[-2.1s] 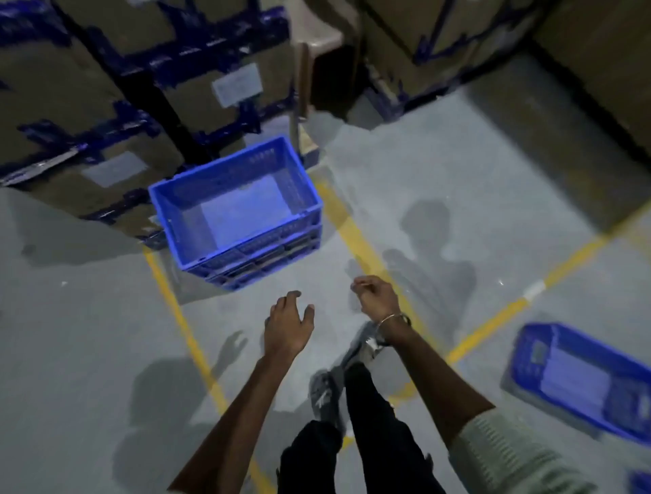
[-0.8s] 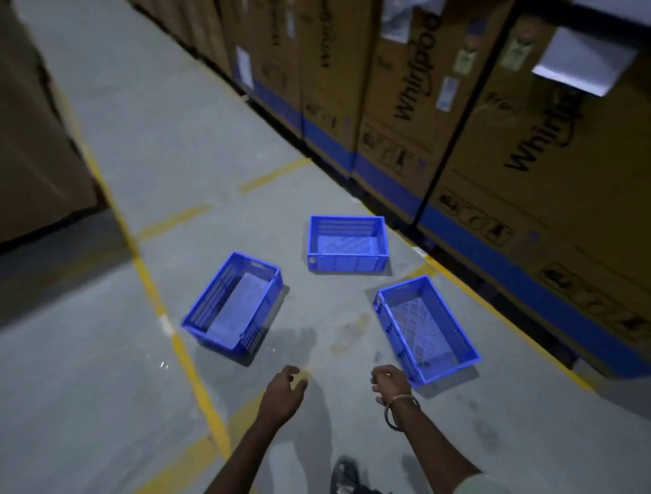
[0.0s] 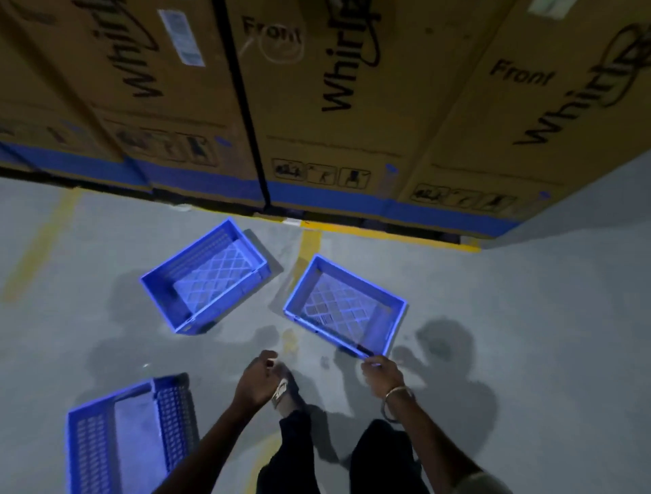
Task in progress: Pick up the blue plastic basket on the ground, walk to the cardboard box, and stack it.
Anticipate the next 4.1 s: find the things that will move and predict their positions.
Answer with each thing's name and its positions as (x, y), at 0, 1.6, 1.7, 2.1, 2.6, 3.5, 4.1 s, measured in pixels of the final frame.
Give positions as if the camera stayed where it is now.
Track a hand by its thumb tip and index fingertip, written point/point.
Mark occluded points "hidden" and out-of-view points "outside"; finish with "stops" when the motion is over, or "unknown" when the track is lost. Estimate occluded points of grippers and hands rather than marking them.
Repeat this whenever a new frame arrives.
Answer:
blue plastic basket with lattice bottom: (346, 308) (328, 308) (323, 307) (280, 353) outside outside hidden
right hand: (364, 368)/(362, 370) (388, 338)/(393, 335) (391, 334)/(394, 331) (374, 327)/(372, 317) (252, 459)/(246, 445) outside outside

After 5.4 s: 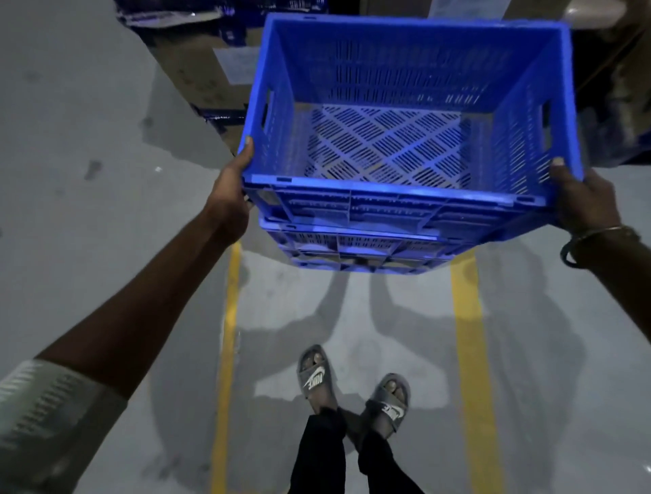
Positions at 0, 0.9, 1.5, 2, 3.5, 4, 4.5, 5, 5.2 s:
blue plastic basket with lattice bottom: (407, 127) (384, 140) (382, 136) stops
left hand: (257, 143)/(271, 148) (241, 149)/(255, 162) (239, 144)/(252, 161) (272, 224)/(251, 216) outside unknown
right hand: (557, 158)/(546, 174) (538, 167)/(533, 181) (545, 167)/(540, 181) (542, 240)/(543, 241) outside unknown

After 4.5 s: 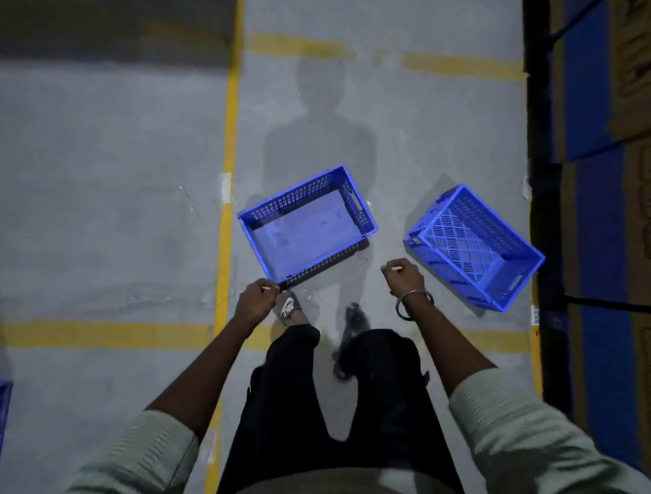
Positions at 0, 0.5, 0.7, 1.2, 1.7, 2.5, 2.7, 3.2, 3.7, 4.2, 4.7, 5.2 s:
blue plastic basket with solid bottom: (307, 226) (305, 223) (302, 226) (300, 230) (265, 256) (53, 438) outside outside outside outside outside outside
left hand: (275, 291)/(279, 294) (276, 268)/(259, 266) (271, 259)/(258, 262) (254, 261)/(246, 265) (200, 334)/(191, 347) outside outside outside outside outside outside outside
right hand: (381, 269)/(385, 272) (361, 223)/(368, 222) (360, 220)/(369, 207) (364, 218)/(369, 205) (355, 212)/(354, 196) (62, 351)/(47, 328) outside outside outside outside outside outside

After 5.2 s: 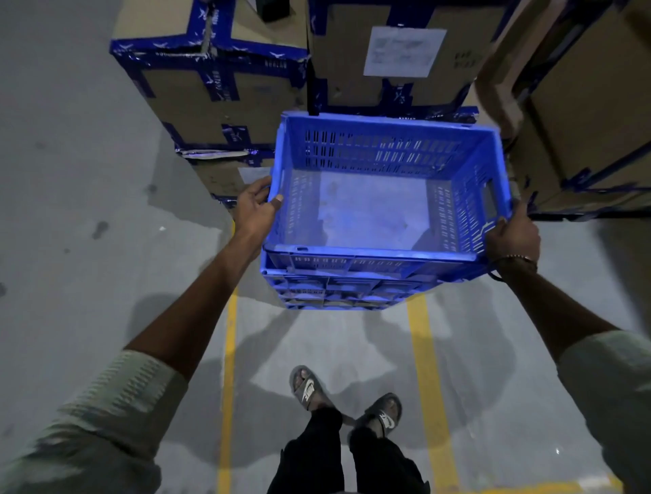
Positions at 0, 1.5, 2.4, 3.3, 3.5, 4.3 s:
blue plastic basket with solid bottom: (384, 199) (370, 194) (352, 193) (353, 197) (352, 198) (365, 201)
left hand: (280, 197)/(271, 183) (260, 189)/(255, 175) (244, 190)/(238, 175) (240, 193)/(235, 176) (241, 197)/(235, 180) (255, 201)/(246, 186)
right hand: (503, 222)/(515, 207) (483, 217)/(500, 189) (464, 209)/(480, 182) (465, 213)/(480, 187) (466, 214)/(481, 188) (482, 215)/(496, 187)

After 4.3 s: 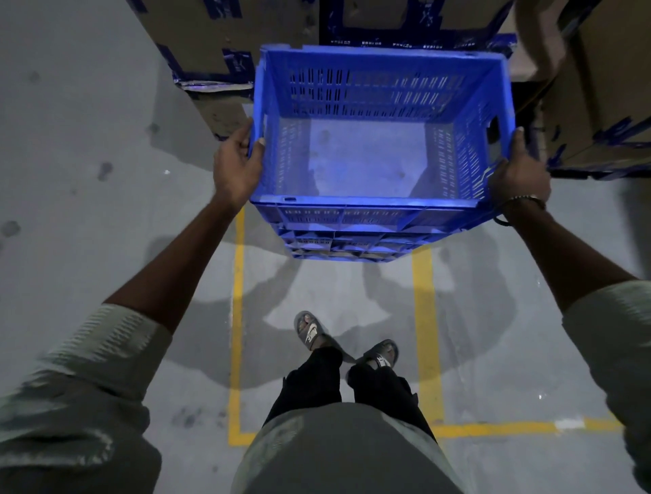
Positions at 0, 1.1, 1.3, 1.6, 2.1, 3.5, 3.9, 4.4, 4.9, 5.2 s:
left hand: (259, 136)/(250, 120) (261, 133)/(257, 114) (259, 130)/(254, 112) (258, 127)/(253, 110) (258, 132)/(253, 114) outside outside outside outside outside
right hand: (505, 161)/(525, 129) (506, 161)/(526, 126) (502, 161)/(523, 127) (500, 157)/(520, 126) (501, 160)/(522, 130) outside outside outside outside outside

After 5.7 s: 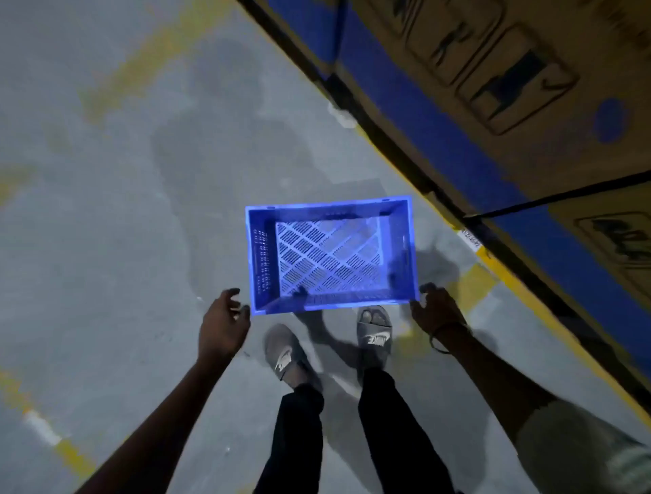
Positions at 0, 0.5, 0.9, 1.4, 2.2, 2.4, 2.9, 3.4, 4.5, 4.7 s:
blue plastic basket with lattice bottom: (332, 256) (330, 254) (313, 263) (242, 427) outside outside hidden hidden hidden hidden
left hand: (246, 309)/(238, 295) (264, 277)/(258, 279) (224, 310)/(221, 313) outside outside unknown
right hand: (412, 305)/(421, 295) (401, 266)/(411, 263) (408, 263)/(421, 258) (427, 358)/(437, 330) outside outside unknown

